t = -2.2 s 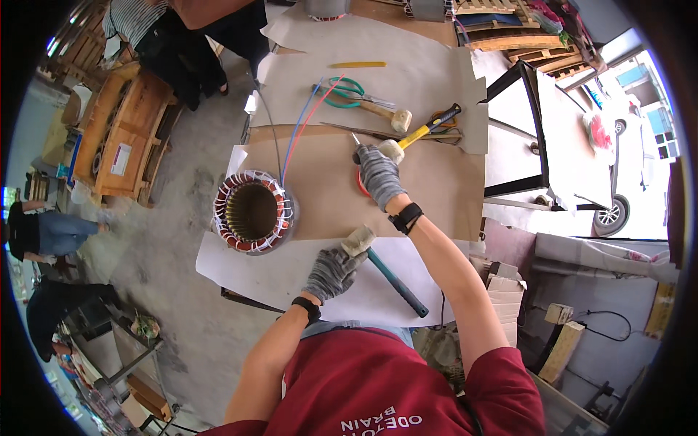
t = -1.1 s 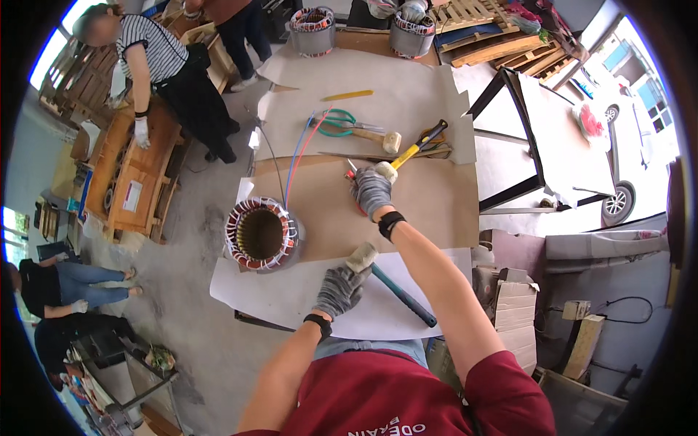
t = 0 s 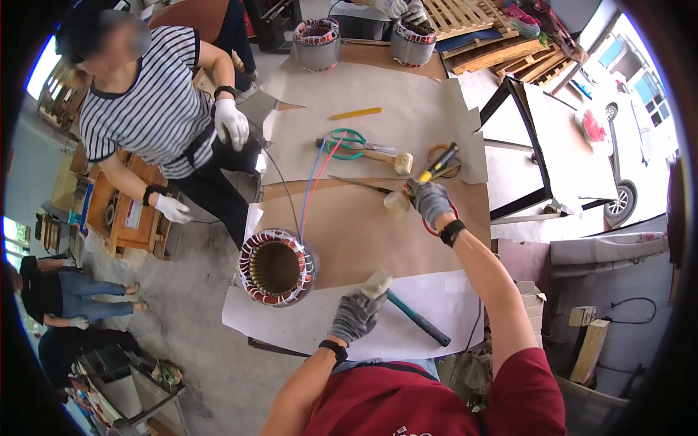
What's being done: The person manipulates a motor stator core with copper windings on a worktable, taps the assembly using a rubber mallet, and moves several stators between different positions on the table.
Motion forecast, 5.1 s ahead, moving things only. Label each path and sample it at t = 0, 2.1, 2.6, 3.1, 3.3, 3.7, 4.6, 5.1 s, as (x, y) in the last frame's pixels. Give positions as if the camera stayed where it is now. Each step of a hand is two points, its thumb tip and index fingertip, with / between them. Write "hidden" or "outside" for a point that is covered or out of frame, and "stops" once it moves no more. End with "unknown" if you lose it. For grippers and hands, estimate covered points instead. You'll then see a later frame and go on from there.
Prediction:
teal-handled rubber mallet: (406, 308) (413, 315) (374, 386) outside outside outside outside outside
red-handled scissors: (428, 220) hidden hidden hidden hidden hidden outside outside
yellow-handled mallet: (423, 178) (432, 220) hidden hidden hidden hidden hidden hidden
left hand: (375, 316)/(383, 295) (380, 410)/(381, 410) (378, 419)/(376, 418) (375, 424)/(375, 422) (367, 427)/(369, 424) outside outside outside
right hand: (410, 191)/(412, 185) (383, 291)/(380, 290) (368, 368)/(367, 363) outside outside outside outside outside

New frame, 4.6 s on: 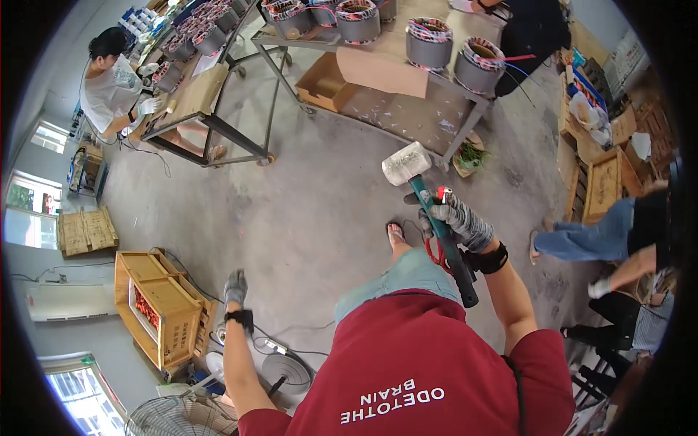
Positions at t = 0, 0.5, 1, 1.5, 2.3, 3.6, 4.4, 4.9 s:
teal-handled rubber mallet: (433, 216) (302, 112) (221, 93) (198, 87) (199, 114) (190, 115) stops
red-handled scissors: (436, 246) (335, 142) (243, 116) (220, 103) (200, 103) stops
orange utility knife: (444, 196) (305, 95) (223, 83) (202, 81) (209, 100) (203, 89) stops
left hand: (243, 278)/(242, 271) (309, 180)/(302, 166) (243, 127)/(239, 123) (214, 104)/(209, 104) (217, 129)/(208, 134) (219, 127)/(219, 121) (293, 76)/(300, 68) (341, 20)/(341, 9)
right hand: (434, 209)/(412, 199) (306, 117)/(300, 115) (226, 99)/(228, 102) (203, 92)/(204, 96) (216, 112)/(217, 106) (261, 98)/(261, 99) (356, 102)/(361, 101) (374, 110)/(378, 109)

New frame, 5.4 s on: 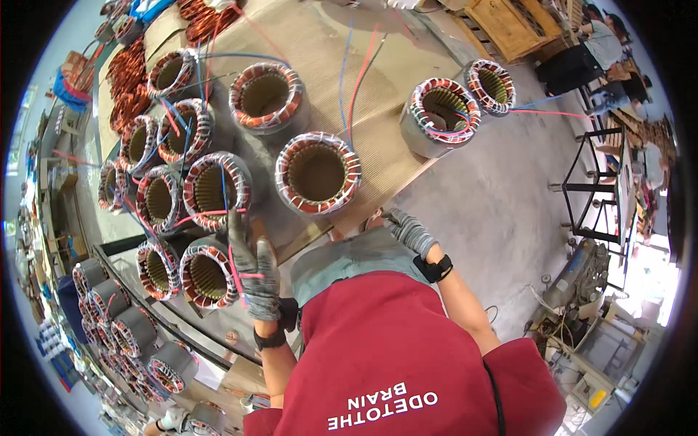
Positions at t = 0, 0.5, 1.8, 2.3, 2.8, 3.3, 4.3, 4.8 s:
stator with tucked-in leads: (440, 117) (440, 117) (440, 117) (435, 116) (430, 117) (437, 118) (410, 104) (413, 131)
left hand: (259, 242)/(231, 214) (327, 220)/(313, 193) (391, 214)/(381, 188) (389, 209)/(378, 184) (463, 157)/(452, 115) (458, 148)/(449, 138) (393, 125)/(386, 126) (410, 129)/(398, 139)
right hand: (388, 222)/(384, 214) (426, 195)/(423, 187) (445, 162)/(457, 124) (451, 161)/(462, 122) (465, 137)/(462, 123) (474, 137)/(452, 134) (429, 99)/(421, 94) (442, 110)/(426, 109)

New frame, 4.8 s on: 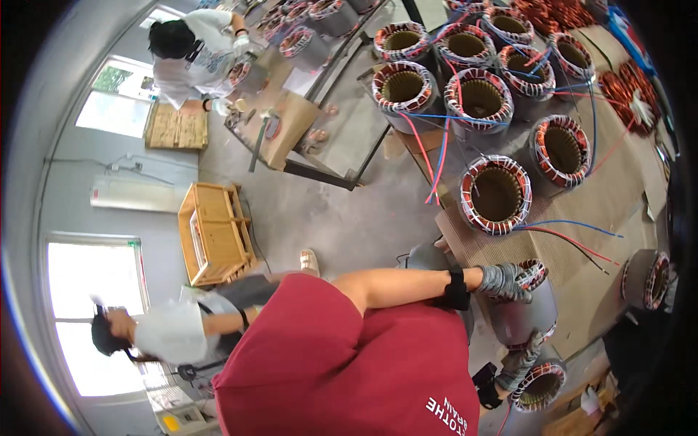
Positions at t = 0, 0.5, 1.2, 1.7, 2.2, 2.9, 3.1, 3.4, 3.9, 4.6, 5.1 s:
stator with tucked-in leads: (522, 305) (522, 307) (518, 296) (523, 311) (518, 303) (520, 312) (521, 317) (521, 316) (533, 306) (531, 308) (542, 299)
stator with long loose leads: (537, 384) (537, 384) (537, 384) (537, 384) (532, 380) (548, 373) stops
left hand: (527, 300)/(519, 288) (504, 281)/(500, 286) (498, 270)/(519, 264) (516, 271)/(518, 280) (504, 274)/(505, 277) (501, 285)/(500, 288) (496, 295)/(499, 296) (492, 297)/(500, 294) (508, 283)/(516, 279) (544, 257)/(532, 273) (518, 265)/(523, 266)
right hand: (532, 340)/(536, 326) (511, 336)/(506, 336) (526, 313)/(543, 316) (513, 325)/(536, 340) (508, 388)/(523, 385) (524, 363)/(542, 372) (525, 366)/(544, 372) (528, 372)/(544, 376) (524, 334)/(539, 341) (539, 329)/(540, 326) (535, 327)/(550, 317)

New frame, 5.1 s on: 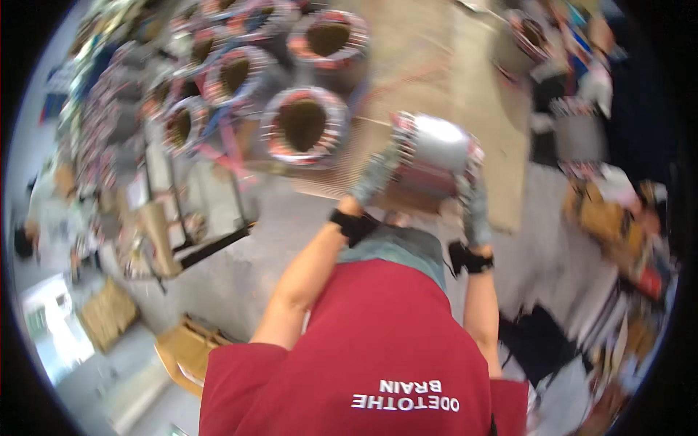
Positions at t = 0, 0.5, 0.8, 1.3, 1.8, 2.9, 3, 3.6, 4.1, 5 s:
stator with tucked-in leads: (434, 155) (440, 149) (480, 161) (455, 161) (429, 154) (431, 149) stops
small dark sandpaper piece: hidden hidden hidden hidden (425, 262) (448, 161) (433, 157) (426, 151) (454, 171) (451, 173)
left hand: (386, 156)/(394, 152) (208, 223)/(205, 217) (163, 232)/(163, 234) (151, 217)/(154, 209) (415, 245)/(425, 238) (409, 146)/(412, 156) stops
right hand: (458, 178)/(463, 159) (479, 175)/(481, 159) (511, 183)/(515, 168) (489, 193)/(494, 183) (431, 245)/(424, 226) (451, 166)/(454, 156) (447, 164)/(449, 153) (433, 151)/(433, 142) (454, 168)/(459, 161) (453, 162)/(456, 156)

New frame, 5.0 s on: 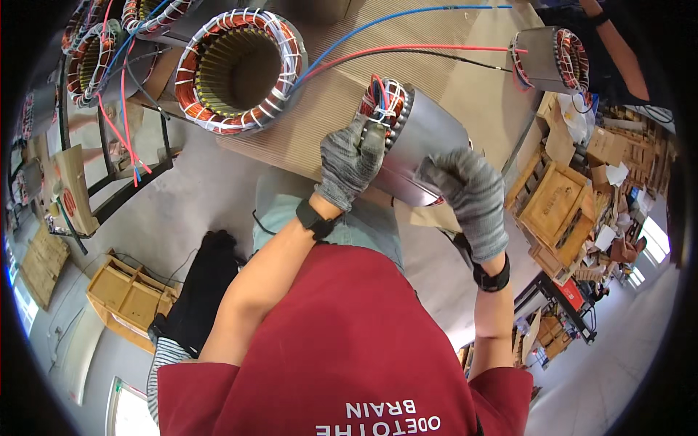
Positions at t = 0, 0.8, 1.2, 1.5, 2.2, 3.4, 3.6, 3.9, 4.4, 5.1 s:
stator with tucked-in leads: (414, 143) (407, 128) (411, 135) (419, 139) (421, 117) (427, 156) (420, 155) (406, 134) (413, 134) (411, 142)
small dark sandpaper piece: (425, 174) hidden hidden hidden (425, 219) (453, 198) hidden hidden hidden hidden
left hand: (381, 121)/(381, 127) (386, 148)/(381, 136) (394, 175)/(385, 153) (376, 168)/(377, 149) (346, 104)/(363, 86) (362, 120)/(358, 135) (374, 136)/(383, 116) (373, 100)/(376, 82) (395, 91)/(379, 99) (390, 100)/(385, 123)
right hand: (432, 161)/(438, 155) (432, 140)/(443, 152) (448, 137)/(457, 149) (444, 144)/(450, 148) (438, 214)/(431, 212) (464, 206)/(462, 188) (463, 195)/(455, 171) (457, 165)/(449, 144) (449, 162)/(453, 140) (456, 159)/(452, 144)

